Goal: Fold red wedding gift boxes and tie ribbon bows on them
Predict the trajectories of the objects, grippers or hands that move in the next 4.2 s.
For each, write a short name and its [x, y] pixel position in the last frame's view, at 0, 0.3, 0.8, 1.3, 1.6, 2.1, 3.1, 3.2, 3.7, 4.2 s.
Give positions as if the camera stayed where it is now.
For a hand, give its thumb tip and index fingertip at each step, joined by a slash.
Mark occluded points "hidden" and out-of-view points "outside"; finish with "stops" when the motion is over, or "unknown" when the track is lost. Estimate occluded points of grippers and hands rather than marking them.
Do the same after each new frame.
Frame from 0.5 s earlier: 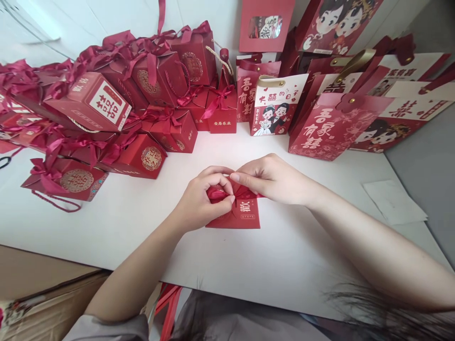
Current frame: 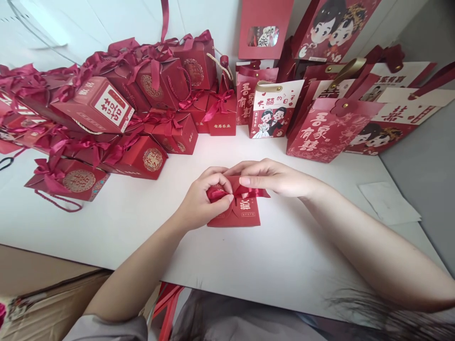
left hand: [229, 196]/[229, 196] [229, 198]/[229, 197] [227, 192]/[226, 193] [222, 189]/[214, 201] [221, 186]/[211, 200] [230, 194]/[220, 195] [238, 201]/[234, 200] [238, 201]/[233, 201] [237, 204]/[231, 200] [227, 191]/[214, 204]
right hand: [240, 181]/[240, 195] [235, 179]/[235, 193] [238, 177]/[238, 190] [228, 206]/[224, 207] [252, 208]/[252, 216] [258, 189]/[253, 195] [237, 187]/[242, 197] [238, 185]/[235, 194] [244, 179]/[235, 192] [247, 193]/[266, 196]

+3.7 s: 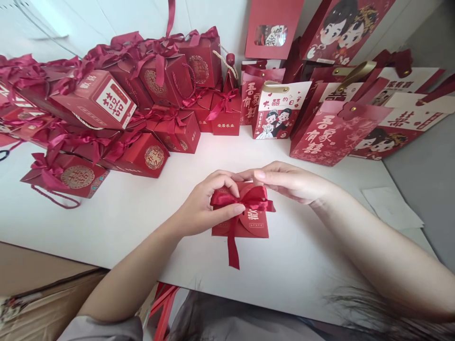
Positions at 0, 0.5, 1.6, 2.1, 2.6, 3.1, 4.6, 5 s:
small red gift box with ribbon bow: [240, 209] [241, 206] [233, 199] [231, 197] [236, 200] [235, 201] [236, 202] [234, 204]
left hand: [242, 205]/[236, 201] [232, 192]/[218, 204] [235, 210]/[220, 207] [220, 206]/[223, 201] [219, 208]/[222, 210] [212, 208]/[218, 215] [219, 205]/[213, 215] [225, 206]/[215, 214]
right hand: [250, 181]/[240, 193] [253, 195]/[271, 198] [249, 194]/[254, 203] [250, 189]/[258, 199] [247, 183]/[262, 199] [244, 182]/[258, 199] [243, 185]/[256, 194] [243, 188]/[253, 200]

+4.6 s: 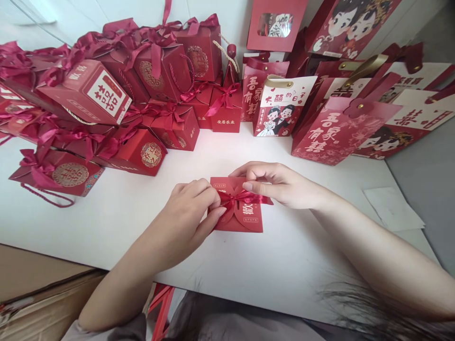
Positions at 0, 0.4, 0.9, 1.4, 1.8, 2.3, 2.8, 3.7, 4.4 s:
small red gift box with ribbon bow: [236, 204] [234, 206] [235, 208] [235, 210] [235, 210] [236, 213] stops
left hand: [218, 206]/[213, 217] [225, 208]/[215, 216] [222, 206]/[213, 208] [231, 208]/[215, 208] [229, 206]/[217, 207] [225, 204]/[219, 190] [236, 205]/[235, 202] [234, 207]/[234, 207] [226, 198]/[220, 201]
right hand: [244, 186]/[258, 195] [244, 189]/[254, 201] [241, 189]/[252, 204] [239, 196]/[255, 205] [241, 187]/[254, 201] [247, 176]/[237, 191] [247, 192]/[250, 206] [249, 191]/[269, 208] [252, 180]/[251, 202]

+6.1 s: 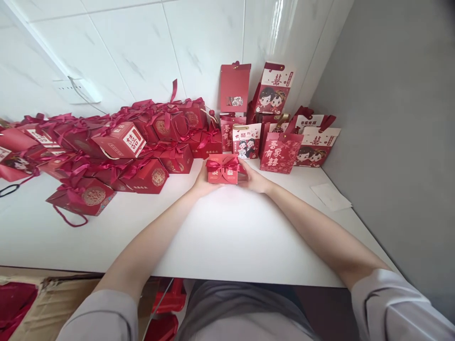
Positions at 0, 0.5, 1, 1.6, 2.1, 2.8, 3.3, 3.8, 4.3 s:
small red gift box with ribbon bow: [223, 170] [229, 165] [229, 164] [228, 164] [226, 164] [226, 167] [225, 165] [226, 165] [219, 161]
left hand: [227, 184]/[217, 163] [218, 174]/[218, 161] [217, 170]/[218, 167] [216, 169]/[217, 167] [216, 170]/[211, 159] [211, 167]/[220, 167] [210, 165]/[220, 168] [220, 176]/[214, 155] [200, 164]/[227, 168]
right hand: [236, 187]/[233, 157] [238, 174]/[233, 164] [239, 168]/[236, 168] [239, 167]/[234, 170] [233, 173]/[240, 156] [238, 169]/[237, 156] [237, 167]/[237, 157] [236, 169]/[238, 156] [232, 177]/[234, 155]

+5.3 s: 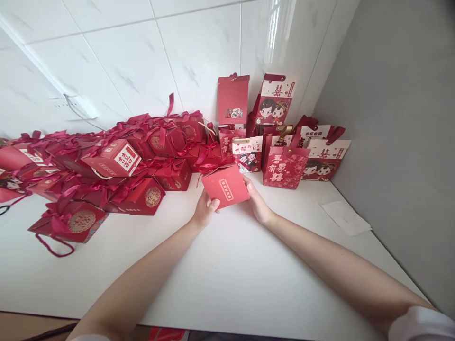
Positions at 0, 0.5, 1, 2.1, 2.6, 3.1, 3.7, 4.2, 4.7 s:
small red gift box with ribbon bow: [225, 186] [230, 187] [221, 193] [227, 206] [225, 209] [227, 215] [228, 205] stops
left hand: [219, 199]/[220, 189] [218, 190]/[220, 183] [202, 183]/[205, 180] [216, 202]/[219, 190] [212, 190]/[216, 184] [209, 195]/[213, 185] [202, 202]/[200, 201] [224, 221]/[235, 216] [214, 218]/[223, 222]

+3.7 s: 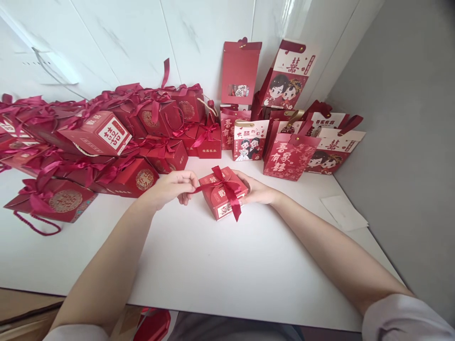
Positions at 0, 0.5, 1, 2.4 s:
left hand: [196, 189]/[193, 187] [219, 211]/[231, 206] [209, 207]/[217, 211] [205, 178]/[208, 169]

